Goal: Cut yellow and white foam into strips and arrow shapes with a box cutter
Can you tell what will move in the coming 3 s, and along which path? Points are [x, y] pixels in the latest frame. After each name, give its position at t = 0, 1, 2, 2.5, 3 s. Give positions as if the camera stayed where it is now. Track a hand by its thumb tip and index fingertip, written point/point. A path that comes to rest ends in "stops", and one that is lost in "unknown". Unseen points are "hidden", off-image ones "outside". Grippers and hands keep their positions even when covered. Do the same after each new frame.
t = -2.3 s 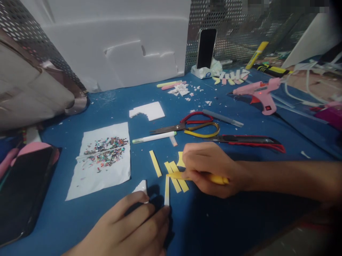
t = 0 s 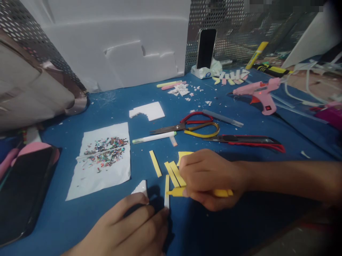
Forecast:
yellow marker pen: [200, 193] [200, 191] [201, 187] stops
left hand: [161, 244]/[170, 226] [162, 238]/[170, 226] [161, 237]/[169, 225] [160, 243]/[169, 229] [159, 236]/[170, 227]
right hand: [191, 194]/[206, 199] [191, 193]/[206, 197] [193, 191]/[206, 196] [192, 184]/[204, 190] [193, 185]/[206, 192]

